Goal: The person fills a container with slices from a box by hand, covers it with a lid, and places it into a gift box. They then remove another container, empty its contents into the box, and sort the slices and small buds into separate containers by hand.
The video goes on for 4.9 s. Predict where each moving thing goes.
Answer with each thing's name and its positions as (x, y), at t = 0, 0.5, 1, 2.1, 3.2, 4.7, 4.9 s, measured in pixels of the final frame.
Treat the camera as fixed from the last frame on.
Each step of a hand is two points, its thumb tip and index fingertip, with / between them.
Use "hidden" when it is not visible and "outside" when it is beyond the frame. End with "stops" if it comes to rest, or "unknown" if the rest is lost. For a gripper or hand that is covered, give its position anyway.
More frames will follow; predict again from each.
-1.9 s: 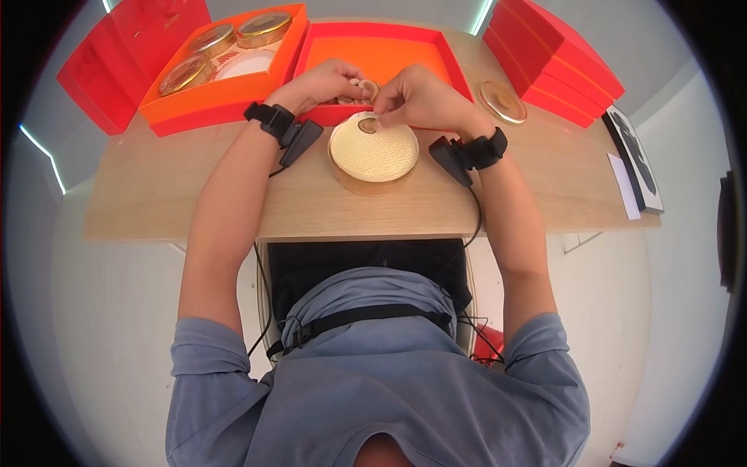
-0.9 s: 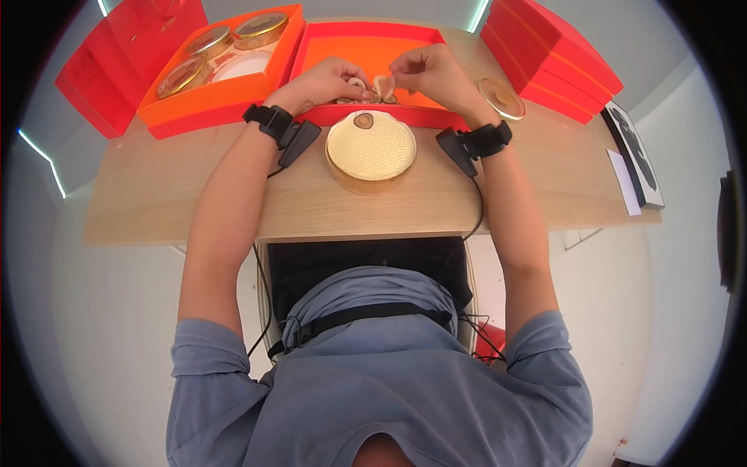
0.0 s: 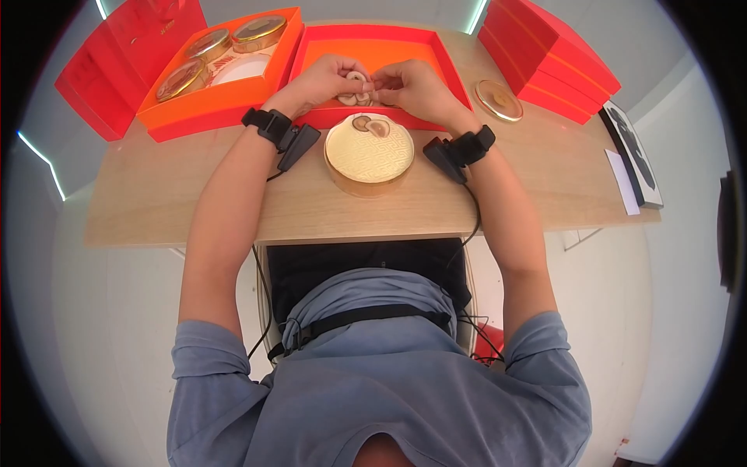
tan round dried slice: hidden (389, 84) (383, 134) (393, 132) stops
small dried slice: hidden hidden hidden hidden (385, 77) (352, 123) (352, 123)
left hand: (370, 86)/(372, 86) (367, 76)/(367, 75) (366, 81)/(365, 79) (367, 83)/(366, 81) (366, 81)/(366, 80) (366, 75)/(369, 72) (360, 72)/(363, 69)
right hand: (375, 96)/(378, 87) (388, 84)/(389, 76) (381, 134)/(383, 126) (396, 123)/(390, 120) (388, 80)/(387, 75) (378, 89)/(383, 77) (381, 81)/(388, 70)

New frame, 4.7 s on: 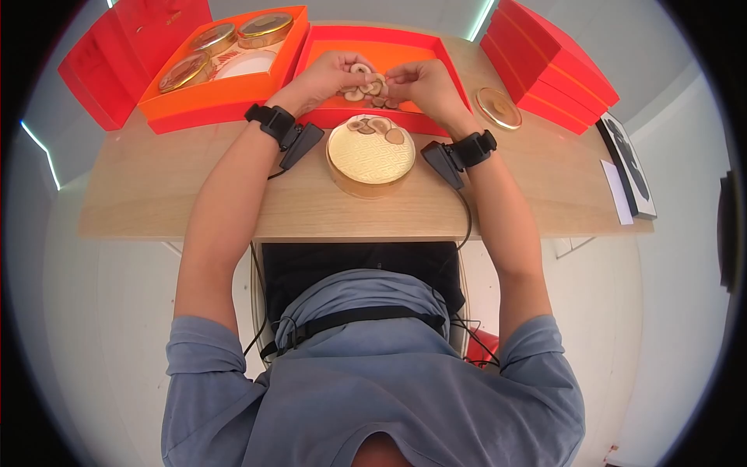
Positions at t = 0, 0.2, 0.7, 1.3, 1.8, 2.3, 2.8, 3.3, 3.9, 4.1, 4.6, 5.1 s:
cream-ringed dried slice: (377, 85) (386, 86) (352, 130) (347, 132) stops
brown oval dried slice: hidden hidden hidden hidden hidden hidden (377, 88) (374, 102) (363, 135) stops
dark brown dried slice: hidden hidden hidden hidden hidden hidden hidden hidden hidden hidden (390, 89) (379, 137)
right hand: (382, 91)/(387, 80) (386, 84)/(393, 74) (354, 127)/(355, 113) (367, 113)/(360, 109) (360, 125)/(351, 121) (362, 133)/(355, 132) (382, 87)/(382, 84) (381, 95)/(384, 89) (388, 93)/(388, 87) (384, 97)/(381, 85) (397, 86)/(397, 82) (383, 120)/(382, 113)

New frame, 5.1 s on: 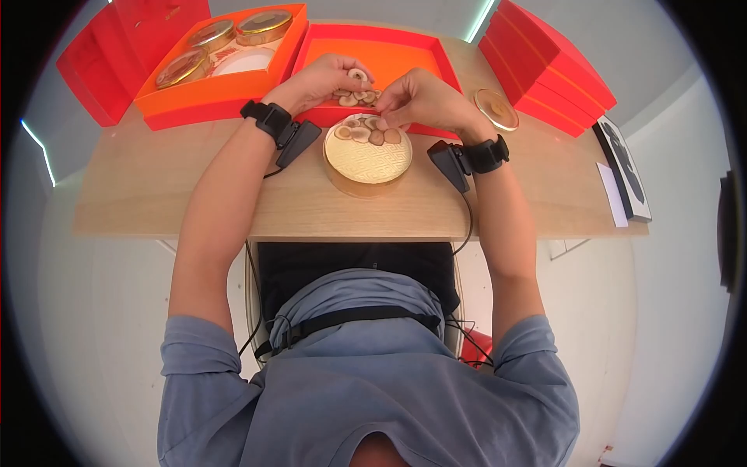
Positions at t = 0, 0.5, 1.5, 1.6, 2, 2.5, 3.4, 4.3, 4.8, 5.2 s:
pale round dried slice: hidden (373, 88) (397, 140) stops
pinkish dried slice: hidden hidden hidden hidden hidden hidden (386, 91) (391, 144) stops
tan dried slice: hidden hidden hidden hidden hidden hidden hidden (382, 98) (386, 103) (371, 144)
right hand: (382, 121)/(380, 113) (382, 102)/(377, 84) (403, 140)/(402, 133) (403, 140)/(401, 133) (404, 135)/(402, 130) (396, 106)/(393, 104) (392, 86)/(394, 81) (386, 100)/(390, 99) (392, 99)/(396, 97) (377, 136)/(379, 131)

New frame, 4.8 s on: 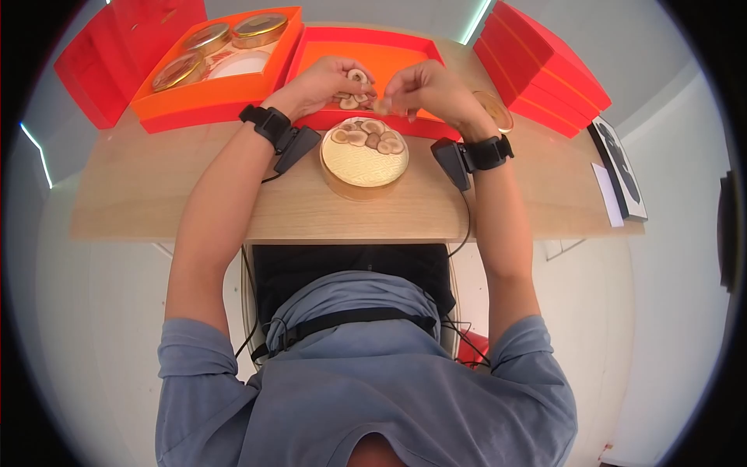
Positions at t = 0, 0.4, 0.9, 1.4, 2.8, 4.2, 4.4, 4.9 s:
tan dried slice: (381, 106) (366, 146) stops
right hand: (386, 102)/(391, 100) (372, 138)/(374, 134) (367, 100)/(380, 102) (370, 96)/(377, 93) (353, 121)/(348, 112) (385, 147)/(381, 139) (384, 141)/(378, 133) (369, 103)/(377, 95)

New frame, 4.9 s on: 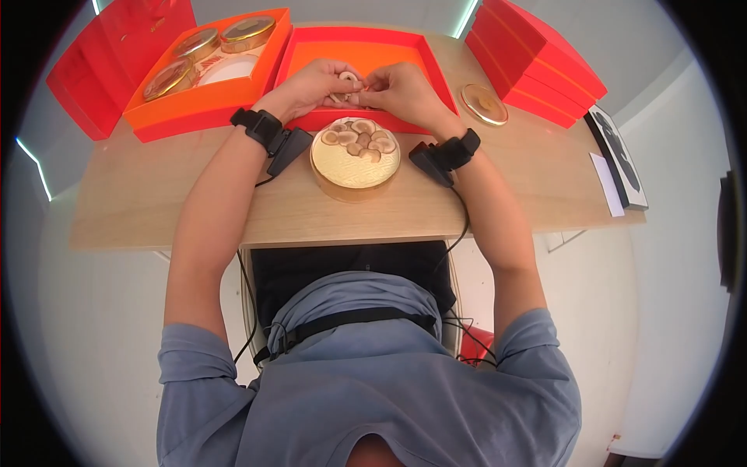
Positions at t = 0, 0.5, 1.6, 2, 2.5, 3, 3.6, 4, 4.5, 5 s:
handful of dried slices: (348, 81) (351, 86) (349, 85) (353, 90) stops
thin beige dried slice: hidden (370, 92) (392, 155) (392, 155) (392, 155) (392, 155) (392, 155) hidden hidden hidden
red-centered dried slice: hidden hidden hidden (367, 93) (384, 158) stops
white-ringed dried slice: hidden hidden hidden hidden hidden hidden (361, 92) (349, 114) (336, 142) (336, 142)
left hand: (358, 83)/(361, 86) (357, 83)/(364, 92) (366, 89)/(364, 95) (365, 95)/(362, 100) (358, 102)/(364, 98) (364, 89)/(368, 85) (357, 98)/(370, 90) (351, 98)/(361, 93) (354, 97)/(362, 92) (363, 87)/(361, 89)
right hand: (359, 101)/(367, 93) (366, 96)/(367, 90) (365, 105)/(369, 96) (372, 95)/(374, 92) (388, 153)/(390, 143) (360, 105)/(368, 93) (366, 91)/(369, 88) (364, 105)/(360, 102) (365, 104)/(365, 99) (366, 98)/(364, 91)

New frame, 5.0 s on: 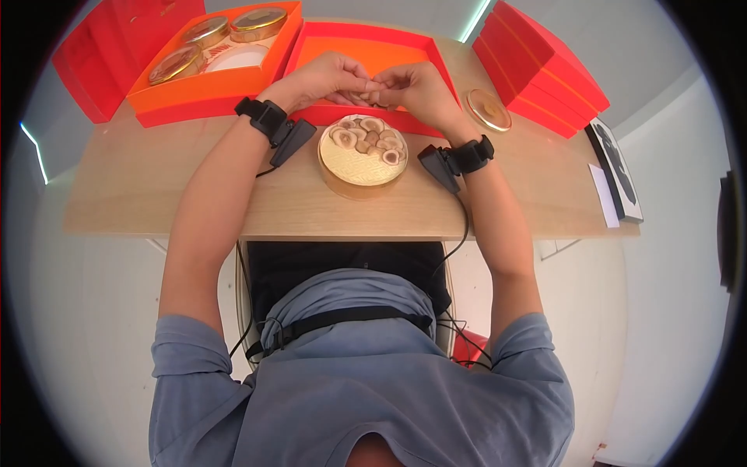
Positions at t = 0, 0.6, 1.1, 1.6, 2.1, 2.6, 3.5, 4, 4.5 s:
beige dried slice: (373, 88) (363, 130) (358, 148) stops
large brown dried slice: hidden hidden (369, 96) (374, 113) (374, 130) (369, 134) (372, 154) stops
left hand: (374, 84)/(371, 87) (361, 92)/(368, 90) (371, 90)/(381, 72) (365, 89)/(378, 71) (368, 83)/(375, 76) (369, 85)/(377, 78) (371, 87)/(377, 82) (351, 81)/(343, 79) (363, 97)/(355, 96)
right hand: (376, 96)/(374, 89) (368, 129)/(365, 120) (375, 97)/(377, 88) (383, 108)/(378, 102) (379, 128)/(373, 122) (376, 127)/(369, 125) (381, 143)/(376, 138) (410, 94)/(414, 90) (377, 103)/(364, 101)

